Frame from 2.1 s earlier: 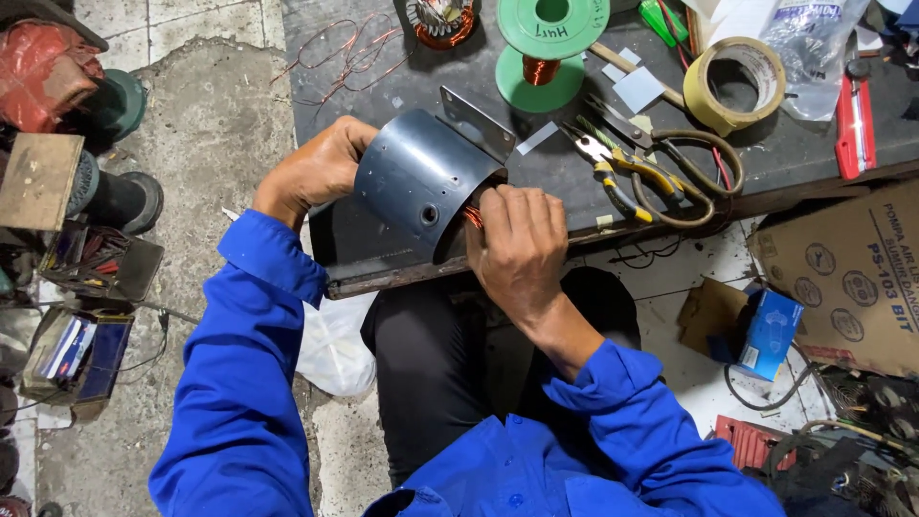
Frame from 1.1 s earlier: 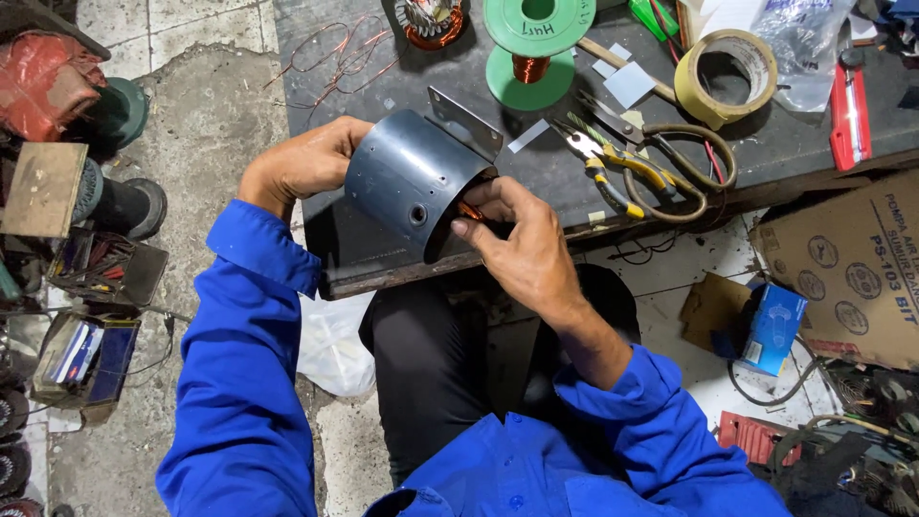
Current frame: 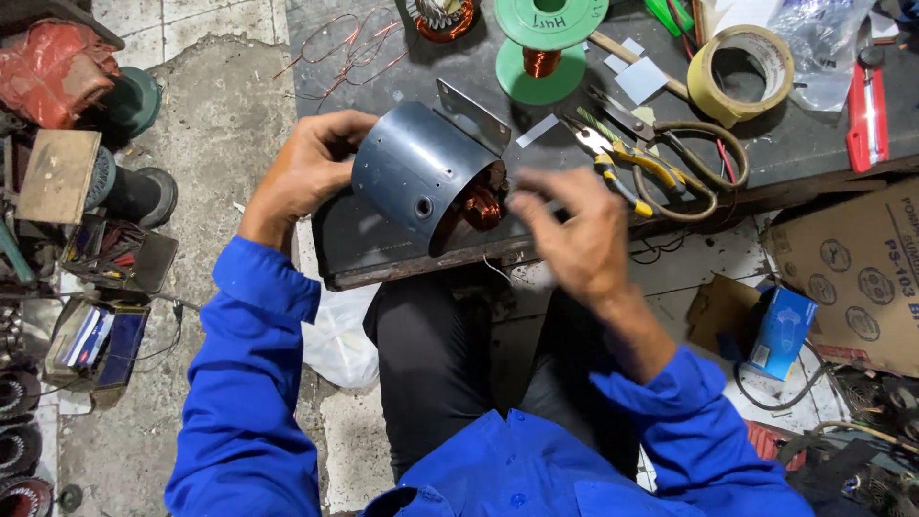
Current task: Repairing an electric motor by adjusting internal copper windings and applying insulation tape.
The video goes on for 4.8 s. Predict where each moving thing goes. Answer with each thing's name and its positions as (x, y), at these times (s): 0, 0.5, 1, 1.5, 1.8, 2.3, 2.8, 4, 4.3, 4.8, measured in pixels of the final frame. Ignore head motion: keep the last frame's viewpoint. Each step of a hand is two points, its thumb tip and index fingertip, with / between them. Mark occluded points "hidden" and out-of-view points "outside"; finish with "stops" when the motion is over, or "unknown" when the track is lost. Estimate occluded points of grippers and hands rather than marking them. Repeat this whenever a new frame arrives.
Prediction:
pale insulation paper strip: (537, 131) (525, 154) (525, 188) (525, 233) (486, 277) (468, 218) hidden hidden hidden hidden
left hand: (401, 164)/(400, 127) (316, 187)/(302, 163) (348, 235)/(340, 221) (449, 286)/(439, 257) (489, 274)/(486, 262) (386, 259)/(373, 242) (334, 186)/(366, 149) (339, 175)/(362, 195) (356, 167)/(372, 210) (356, 165)/(370, 213)
right hand: (510, 196)/(514, 176) (549, 160)/(548, 163) (556, 176)/(557, 179) (537, 247)/(538, 221) (512, 300)/(502, 279) (492, 238)/(481, 231) (458, 218)/(464, 244) (457, 215)/(466, 244) (475, 245)/(476, 255) (468, 215)/(469, 241)

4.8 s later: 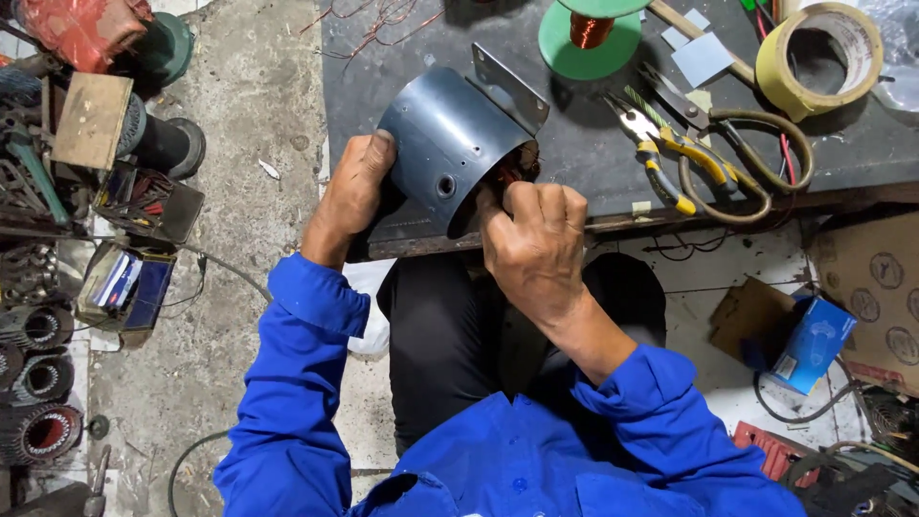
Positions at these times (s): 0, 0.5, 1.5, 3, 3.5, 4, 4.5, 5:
large metal scissors: (731, 141) (731, 141) (731, 141) (740, 132) (862, 136) (737, 312) (717, 296) (725, 292)
pale insulation paper strip: hidden hidden (519, 250) (605, 285) (650, 255) (680, 208) (684, 201) (683, 193)
left hand: (381, 133)/(392, 185) (384, 131)/(393, 183) (514, 255)/(518, 215) (600, 286)/(596, 278) (637, 258)/(632, 253) (664, 215)/(660, 209) (673, 209)/(664, 193) (677, 199)/(664, 184)
right hand: (494, 198)/(494, 225) (486, 189)/(487, 216) (549, 251)/(545, 243) (767, 170)/(797, 127) (878, 188)/outside (718, 326)/(708, 323) (678, 293)/(708, 320) (680, 286)/(718, 324)

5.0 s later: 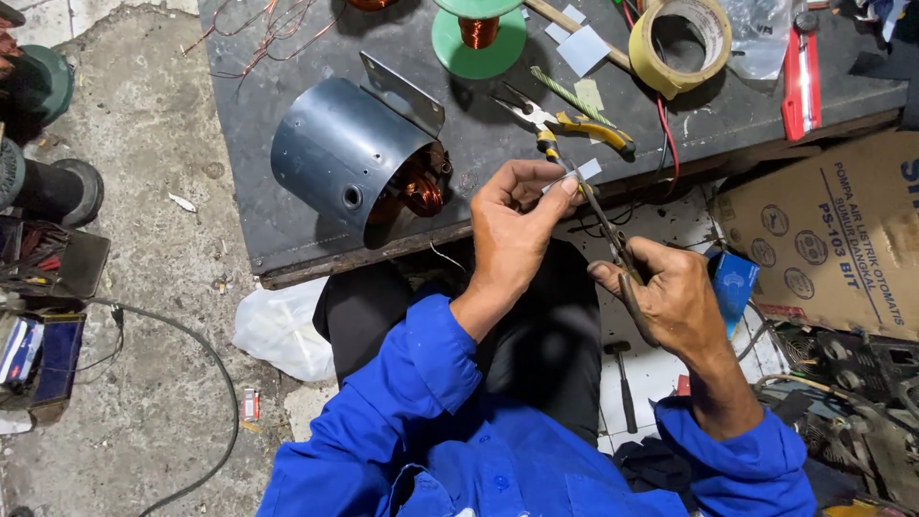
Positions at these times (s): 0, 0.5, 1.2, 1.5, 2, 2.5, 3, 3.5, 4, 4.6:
large metal scissors: (625, 261) (630, 169) (585, 119) stops
pale insulation paper strip: (579, 175) (557, 212) (537, 229) (521, 220) (534, 203) (545, 214) (546, 219) (545, 215) (540, 215) (493, 224)
pale insulation paper strip: hidden hidden hidden hidden (569, 140) (558, 208) (565, 209) (564, 207) (555, 213) (534, 197)
left hand: (574, 182)/(563, 169) (559, 211)/(561, 204) (534, 231)/(533, 233) (519, 225)/(522, 214) (530, 211)/(522, 182) (539, 215)/(535, 204) (545, 227)/(545, 213) (554, 224)/(545, 208) (537, 217)/(533, 207) (478, 233)/(481, 223)
right hand: (592, 262)/(631, 291) (601, 194)/(642, 166) (563, 11)/outside outside (575, 144)/(589, 123) (556, 211)/(566, 187) (556, 214)/(579, 188) (573, 209)/(595, 182) (554, 213)/(563, 199) (544, 192)/(551, 179)

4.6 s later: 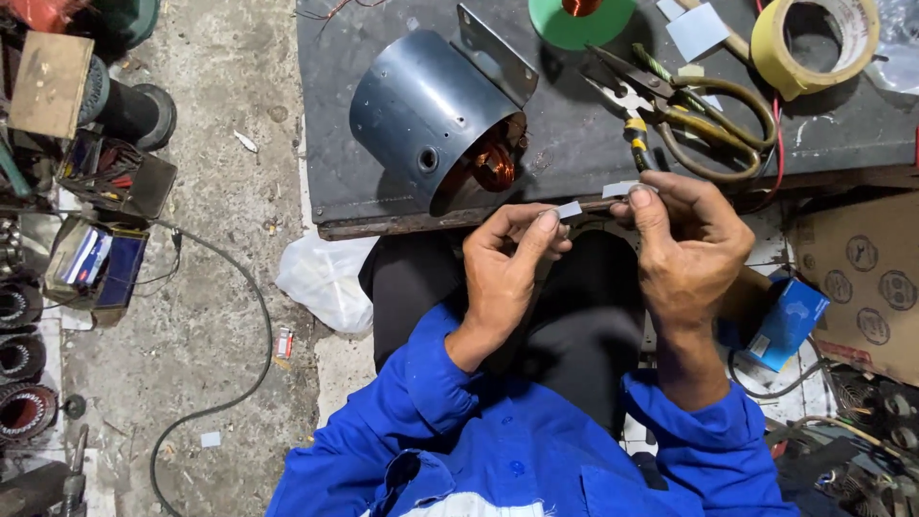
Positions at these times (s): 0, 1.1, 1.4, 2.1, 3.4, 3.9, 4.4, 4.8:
pale insulation paper strip: (569, 210) (604, 212) (601, 209) (598, 207) (593, 205) (459, 240) (353, 161) (360, 152)
pale insulation paper strip: (620, 188) (627, 211) (622, 210) (616, 207) (615, 207) (508, 203) hidden hidden
left hand: (551, 218)/(555, 207) (611, 220)/(604, 200) (607, 217)/(606, 200) (609, 213)/(602, 190) (598, 209)/(600, 196) (446, 245)/(449, 236) (331, 157)/(337, 157) (342, 148)/(349, 147)
right hand: (633, 184)/(644, 171) (629, 211)/(646, 189) (622, 209)/(638, 187) (618, 207)/(628, 186) (684, 171)/(678, 156) (529, 215)/(526, 206) (475, 205)/(486, 230) (474, 203)/(480, 231)

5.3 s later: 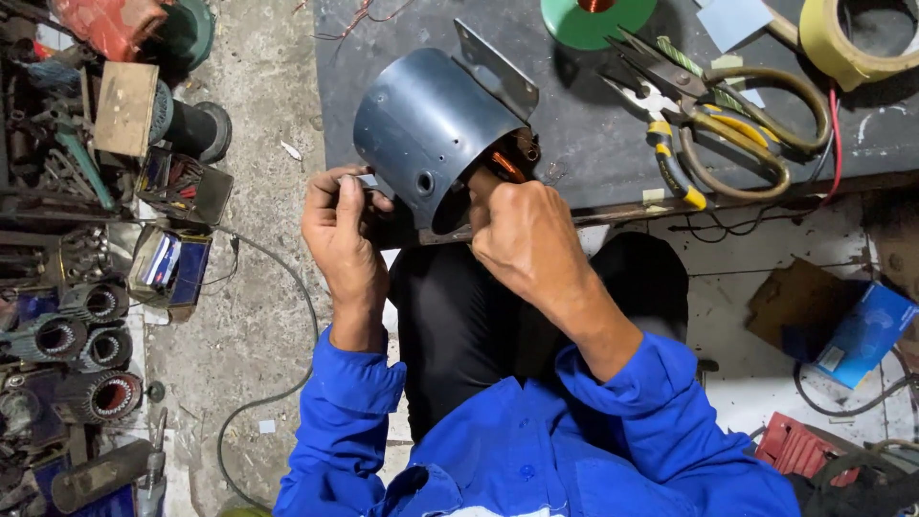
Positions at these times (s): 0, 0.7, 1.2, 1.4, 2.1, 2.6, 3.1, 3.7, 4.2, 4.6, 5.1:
large metal scissors: (732, 112) (732, 112) (732, 112) (732, 112) (732, 112) (732, 112) (732, 112) (737, 104) (773, 90) (728, 275) (673, 285)
pale insulation paper strip: (366, 180) (389, 210) (396, 223) (396, 223) (407, 228) (532, 258) (594, 233) (615, 229) (614, 216) (626, 204) (655, 186)
pale insulation paper strip: hidden hidden hidden hidden hidden (581, 224) (611, 239) (633, 232) (633, 215) (644, 201) (668, 185)
left hand: (347, 177)/(358, 175) (372, 213)/(377, 200) (379, 224)/(389, 214) (379, 225)/(389, 215) (390, 231)/(401, 218) (517, 252)/(520, 234) (600, 239)/(592, 197) (615, 234)/(612, 213) (617, 220)/(610, 203) (627, 206)/(625, 191) (651, 190)/(645, 175)
right hand: (486, 214)/(497, 232) (459, 214)/(473, 231) (459, 213)/(466, 213) (463, 203)/(469, 215) (465, 207)/(465, 206) (584, 239)/(586, 229) (636, 241)/(623, 229) (737, 156)/(754, 125) (770, 156)/(805, 94) (694, 289)/(685, 272) (637, 290)/(636, 298)

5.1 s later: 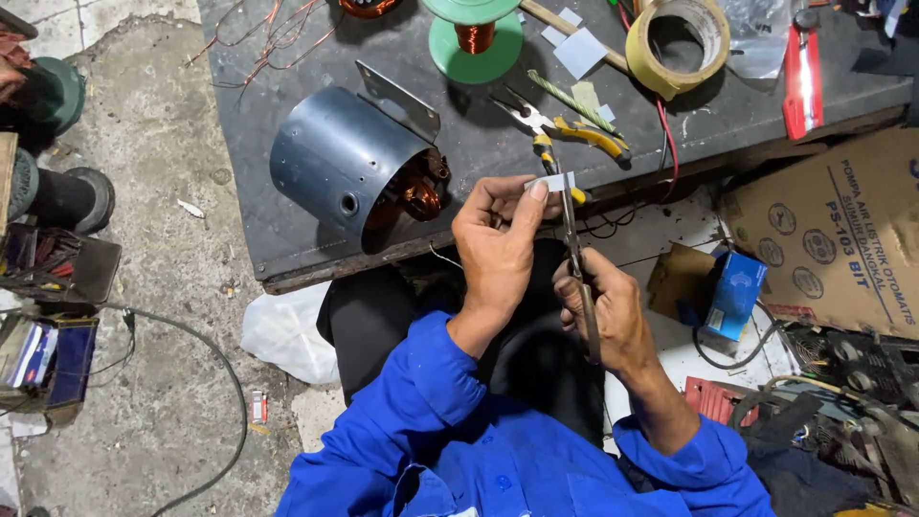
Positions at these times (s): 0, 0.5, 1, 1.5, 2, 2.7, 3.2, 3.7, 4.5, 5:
large metal scissors: (577, 269) (576, 262) (571, 259) (568, 252) (607, 121) (592, 118) stops
pale insulation paper strip: (544, 184) (539, 179) (534, 178) (524, 172) (533, 160) (494, 139) (481, 142) stops
pale insulation paper strip: (554, 182) (549, 177) (544, 176) (530, 171) (536, 159) (573, 159) (532, 206) (508, 238) (461, 274) (433, 291)
left hand: (542, 187)/(536, 177) (539, 183)/(531, 173) (533, 181)/(525, 173) (522, 176)/(518, 169) (518, 161)/(525, 164) (514, 163)/(491, 123) (523, 200)/(523, 183) (520, 249)/(509, 211) (467, 282)/(460, 261) (430, 296)/(431, 288)
right hand: (548, 275)/(550, 284) (550, 263)/(554, 281) (548, 262)/(557, 281) (546, 259)/(560, 278) (602, 139)/(631, 112) (598, 160)/(589, 146) (529, 219)/(536, 204) (522, 239)/(515, 232) (472, 271)/(461, 272) (436, 292)/(429, 300)

